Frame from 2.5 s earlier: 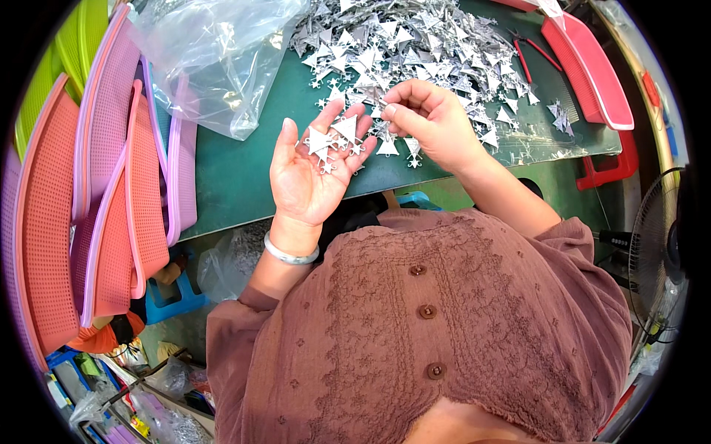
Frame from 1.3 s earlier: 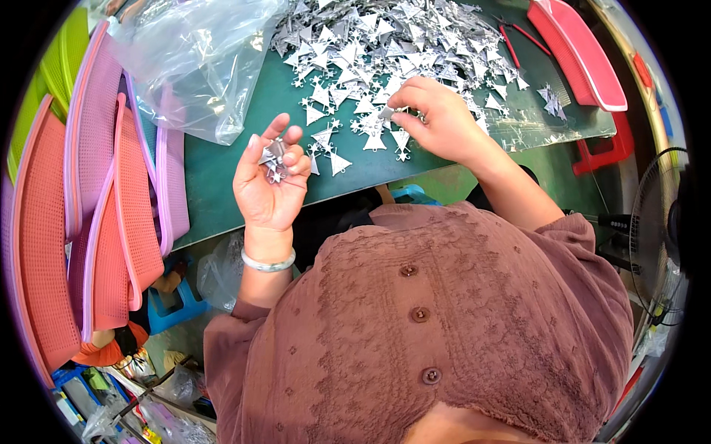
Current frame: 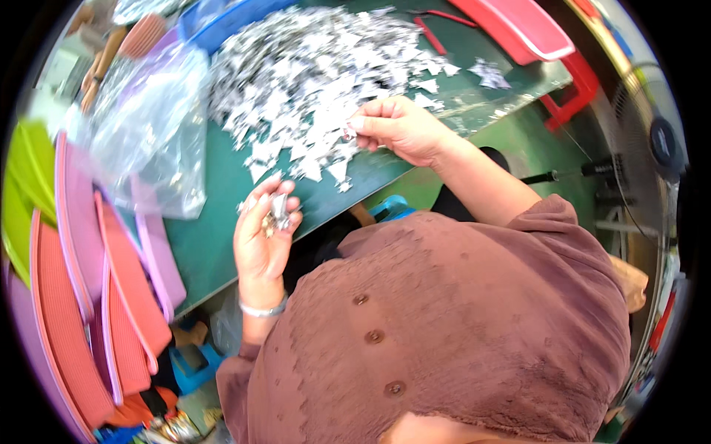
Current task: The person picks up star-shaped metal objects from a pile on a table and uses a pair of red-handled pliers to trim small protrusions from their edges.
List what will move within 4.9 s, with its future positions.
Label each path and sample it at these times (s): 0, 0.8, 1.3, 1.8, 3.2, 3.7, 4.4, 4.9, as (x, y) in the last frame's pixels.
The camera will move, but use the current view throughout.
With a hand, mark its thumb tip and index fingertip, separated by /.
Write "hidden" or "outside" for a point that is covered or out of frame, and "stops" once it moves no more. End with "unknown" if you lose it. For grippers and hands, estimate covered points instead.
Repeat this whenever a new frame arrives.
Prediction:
handful of silver star-topped charms: (277, 214) (302, 191) (309, 184) (295, 183) (292, 182) (295, 190) (296, 180) (281, 191)
left hand: (262, 198)/(273, 180) (280, 177)/(301, 154) (279, 171)/(307, 144) (260, 176)/(295, 144) (282, 190)/(289, 148) (272, 171)/(292, 154) (272, 155)/(289, 155) (264, 162)/(281, 164)
right hand: (355, 123)/(350, 131) (465, 79)/(466, 70) (340, 200)/(335, 171) (335, 187)/(323, 167) (322, 190)/(305, 176) (314, 183)/(319, 176) (422, 37)/(430, 10) (424, 36)/(433, 11)

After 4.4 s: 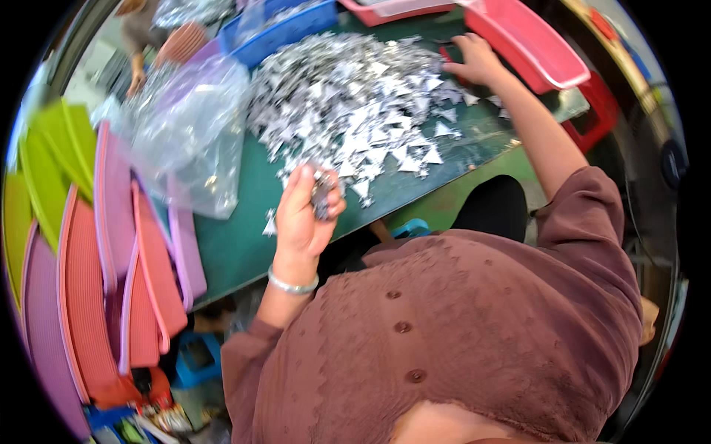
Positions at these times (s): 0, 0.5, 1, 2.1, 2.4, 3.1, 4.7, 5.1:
red-handled pliers: (447, 53) (447, 53) (449, 49) (350, 181) (347, 184) (350, 186) hidden (532, 179)
handful of silver star-topped charms: (321, 194) (307, 203) (301, 213) (284, 206) (284, 207) (286, 207) (474, 152) (475, 150)
silver star-topped triangle charm: hidden hidden hidden (307, 181) (308, 183) (308, 184) (498, 157) (499, 156)
left hand: (301, 171)/(317, 171) (294, 176)/(309, 179) (289, 183)/(291, 179) (306, 187)/(299, 182) (308, 187)/(300, 182) (310, 189)/(302, 183) (497, 158)/(494, 150) (497, 157)/(493, 148)
right hand: (443, 66)/(450, 40) (446, 65)/(454, 40) (457, 55)/(457, 45) (398, 191)/(384, 176) (395, 191)/(384, 175) (396, 194)/(389, 180) unknown

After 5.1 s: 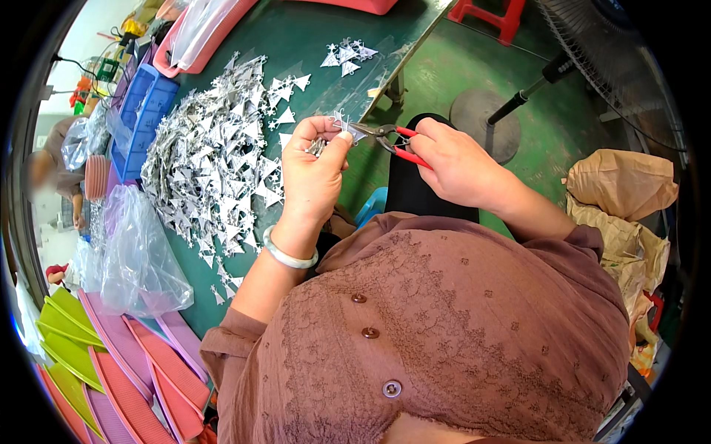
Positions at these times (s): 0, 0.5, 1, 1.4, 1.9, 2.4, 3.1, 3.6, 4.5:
red-handled pliers: (396, 140) (398, 147) (400, 145) (397, 146) (397, 150) (402, 152) (396, 152) (398, 157) (404, 157)
left hand: (349, 134)/(340, 126) (349, 138)/(345, 131) (342, 136)/(337, 124) (342, 139)/(338, 120) (345, 140)/(337, 118) (343, 141)/(328, 115) stops
right hand: (424, 165)/(420, 152) (419, 171)/(414, 167) (422, 168)/(415, 166) (416, 168)/(411, 163) (411, 173)/(408, 177) (415, 177)/(408, 180) (410, 176)/(407, 173) (409, 181)/(408, 189) (419, 183)/(412, 196)

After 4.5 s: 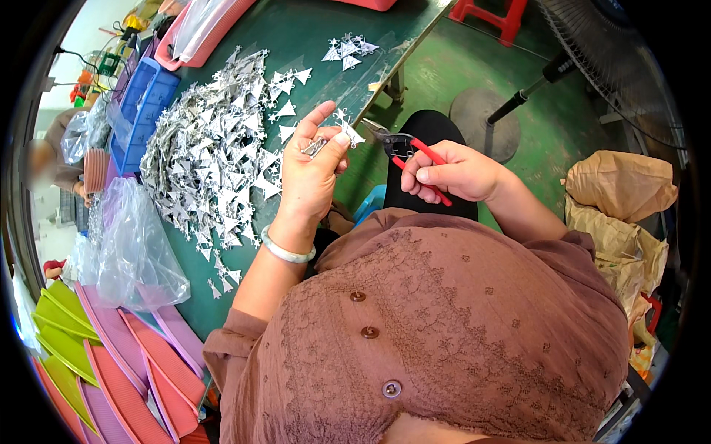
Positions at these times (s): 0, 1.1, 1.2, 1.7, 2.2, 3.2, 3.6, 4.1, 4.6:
red-handled pliers: (404, 150) (396, 154) (395, 155) (396, 158) (392, 160) (374, 143) (371, 142) (374, 139) (370, 151)
handful of silver star-topped charms: (313, 147) (312, 149) (312, 150) (315, 151) (312, 152) (314, 190) (314, 191) (284, 165) hidden
silver star-topped triangle charm: (349, 131) (347, 133) (346, 134) (350, 138) (347, 140) (316, 136) (314, 137) (321, 132) (318, 138)
left hand: (347, 136)/(331, 108) (343, 137)/(328, 110) (344, 138)/(328, 109) (347, 141)/(335, 110) (344, 144)/(336, 111) (305, 145)/(323, 118) (307, 148)/(327, 120) (308, 143)/(312, 145) (319, 149)/(311, 162)
right hand: (419, 176)/(412, 189) (402, 180)/(401, 181) (401, 180)/(401, 181) (404, 183)/(406, 199) (408, 183)/(408, 201) (395, 161)/(405, 152) (396, 160)/(402, 149) (400, 157)/(404, 148) (388, 172)/(398, 165)

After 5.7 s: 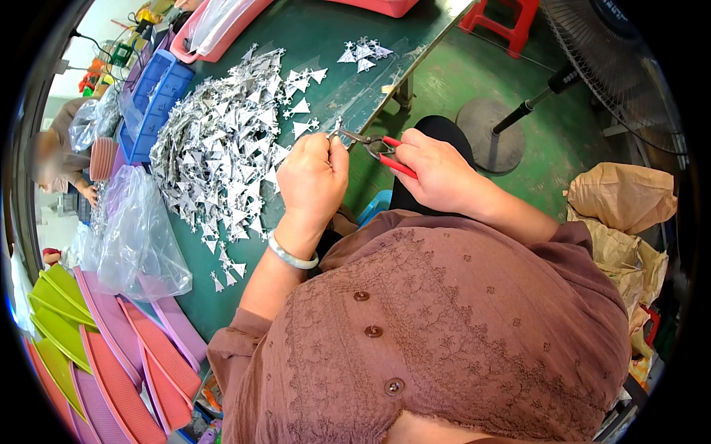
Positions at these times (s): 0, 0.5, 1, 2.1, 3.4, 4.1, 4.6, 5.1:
red-handled pliers: (384, 151) (390, 149) (389, 136) (372, 126) (364, 134) (357, 139) (349, 131) (291, 89)
silver star-topped triangle charm: (337, 130) (346, 122) (344, 118) (319, 112) (317, 109) (312, 107) hidden hidden
left hand: (337, 140)/(328, 153) (347, 134)/(336, 149) (342, 128)/(337, 148) (322, 121)/(318, 142) (318, 117)/(312, 137) (311, 117)/(305, 141) (291, 122)/(294, 143) (241, 157)/(255, 162)
right hand: (397, 172)/(407, 166) (398, 176)/(406, 171) (415, 155)/(416, 149) (394, 151)/(401, 139) (368, 160)/(381, 166) (363, 160)/(376, 179) (361, 162)/(375, 182) (301, 120)/(316, 128)

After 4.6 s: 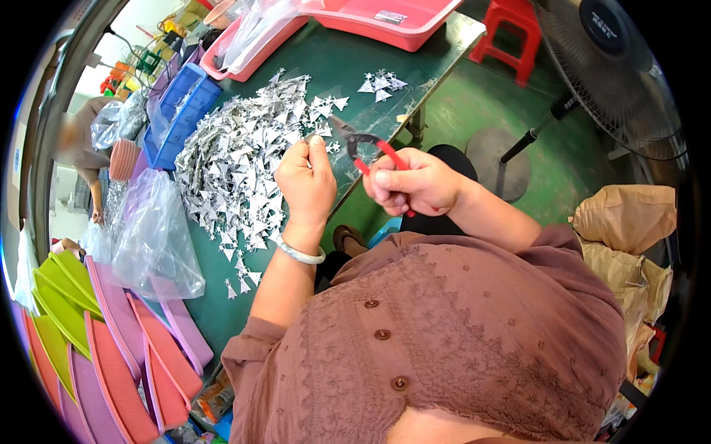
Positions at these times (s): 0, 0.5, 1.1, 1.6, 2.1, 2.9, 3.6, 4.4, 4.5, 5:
red-handled pliers: (370, 152) (323, 112) (181, 81) (258, 45) (313, 70) stops
handful of silver star-topped charms: hidden (261, 191) (212, 265) (216, 273) (228, 270) (250, 265) stops
silver star-topped triangle charm: hidden hidden (210, 242) (214, 248) (228, 244) (251, 236) stops
left hand: (317, 143)/(319, 162) (269, 170)/(281, 176) (214, 244)/(221, 244) (217, 252)/(221, 249) (224, 237)/(214, 223) (235, 259)/(242, 234) (233, 256)/(234, 232) (234, 256)/(238, 232) (235, 257)/(239, 232) (229, 263)/(237, 231)
right hand: (379, 179)/(391, 198) (328, 141)/(340, 149) (199, 78)/(196, 71) (265, 62)/(280, 47) (258, 135)/(259, 121) (254, 236)/(248, 227) (256, 227)/(249, 221) (256, 229)/(252, 222) (258, 229)/(252, 222) (259, 227)/(241, 227)

